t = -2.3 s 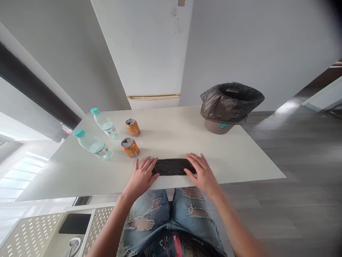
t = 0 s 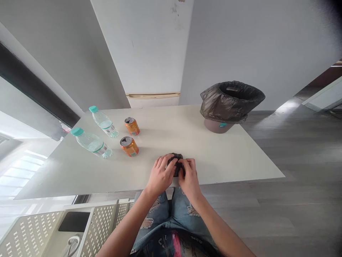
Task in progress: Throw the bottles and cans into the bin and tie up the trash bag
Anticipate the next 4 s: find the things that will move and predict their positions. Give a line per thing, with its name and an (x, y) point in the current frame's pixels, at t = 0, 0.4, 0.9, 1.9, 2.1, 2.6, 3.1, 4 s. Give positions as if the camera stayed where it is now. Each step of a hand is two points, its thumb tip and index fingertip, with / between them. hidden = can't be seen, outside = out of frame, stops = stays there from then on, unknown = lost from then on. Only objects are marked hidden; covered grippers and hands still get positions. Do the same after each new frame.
folded black trash bag: (177, 164) (176, 159) (174, 163) (234, 162) (236, 159) (236, 156) (242, 166) (242, 166)
small mauve bin: (223, 117) (223, 117) (223, 117) (223, 117) (223, 117) (223, 117) (223, 117) (185, 132)
black bin liner bag: (231, 102) (231, 102) (231, 102) (231, 102) (231, 102) (231, 102) (231, 102) (185, 119)
left hand: (174, 167)/(178, 159) (172, 170)/(178, 158) (163, 163)/(167, 157) (162, 164)/(167, 160) (162, 163)/(167, 160) (161, 165)/(167, 162) stops
right hand: (183, 169)/(178, 162) (175, 172)/(170, 160) (171, 172)/(171, 158) (238, 158)/(242, 156) (240, 155)/(247, 154) (225, 163)/(224, 151) (243, 117)/(242, 106) (197, 125)/(191, 125)

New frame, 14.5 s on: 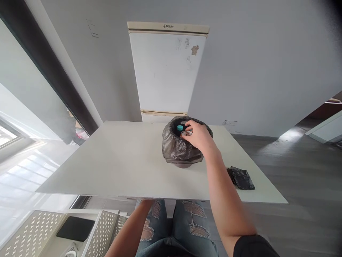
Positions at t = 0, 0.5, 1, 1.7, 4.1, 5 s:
black bin liner bag: (182, 143) (182, 143) (185, 143) (191, 140) (184, 132) (180, 133)
right hand: (182, 136)/(184, 126) (213, 128)/(215, 125) (205, 150)/(204, 156) (231, 162)/(225, 165) (192, 121)/(196, 123) (204, 133)/(201, 129)

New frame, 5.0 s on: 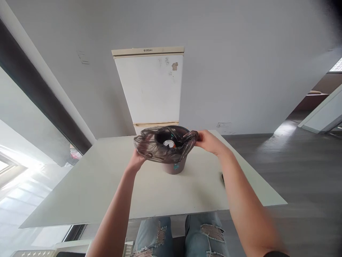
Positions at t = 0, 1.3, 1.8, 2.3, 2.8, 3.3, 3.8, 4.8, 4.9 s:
black bin liner bag: (167, 146) (173, 137) (174, 137) (173, 135) (171, 137) (171, 139) (172, 136) stops
left hand: (154, 154)/(150, 139) (149, 130)/(152, 128) (155, 124)/(158, 127) (172, 132)/(174, 131) (166, 127)/(169, 126) (168, 129)/(164, 135) (169, 121)/(171, 126) (163, 118)/(160, 121) (159, 117)/(154, 122)
right hand: (188, 143)/(186, 139) (200, 130)/(196, 131) (192, 121)/(196, 127) (171, 133)/(170, 128) (173, 134)/(178, 131) (175, 135)/(173, 134) (173, 135)/(174, 137) (191, 120)/(188, 120) (196, 120)/(193, 120)

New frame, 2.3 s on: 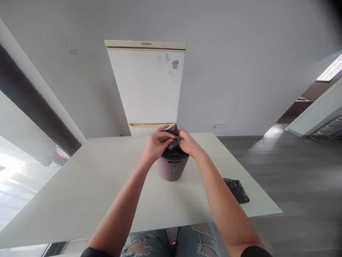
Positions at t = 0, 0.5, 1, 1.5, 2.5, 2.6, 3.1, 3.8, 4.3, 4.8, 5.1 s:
black bin liner bag: (173, 143) (171, 145) (171, 147) (172, 144) (174, 146) (174, 146) (175, 146) (175, 145) (174, 148) stops
left hand: (172, 139)/(175, 138) (165, 134)/(169, 132) (168, 135)/(163, 142) (170, 127)/(172, 133) (163, 124)/(160, 128) (159, 122)/(153, 128) (169, 125)/(168, 128) (171, 131)/(174, 129) (173, 137)/(168, 142) (175, 146)/(166, 145) (174, 145)/(164, 145)
right hand: (171, 140)/(170, 135) (173, 143)/(179, 139) (176, 143)/(173, 141) (174, 144)/(174, 146) (195, 130)/(191, 129) (200, 129)/(197, 129) (190, 128)/(192, 127) (177, 143)/(178, 142) (178, 143)/(175, 134) (174, 143)/(177, 143) (175, 143)/(180, 145)

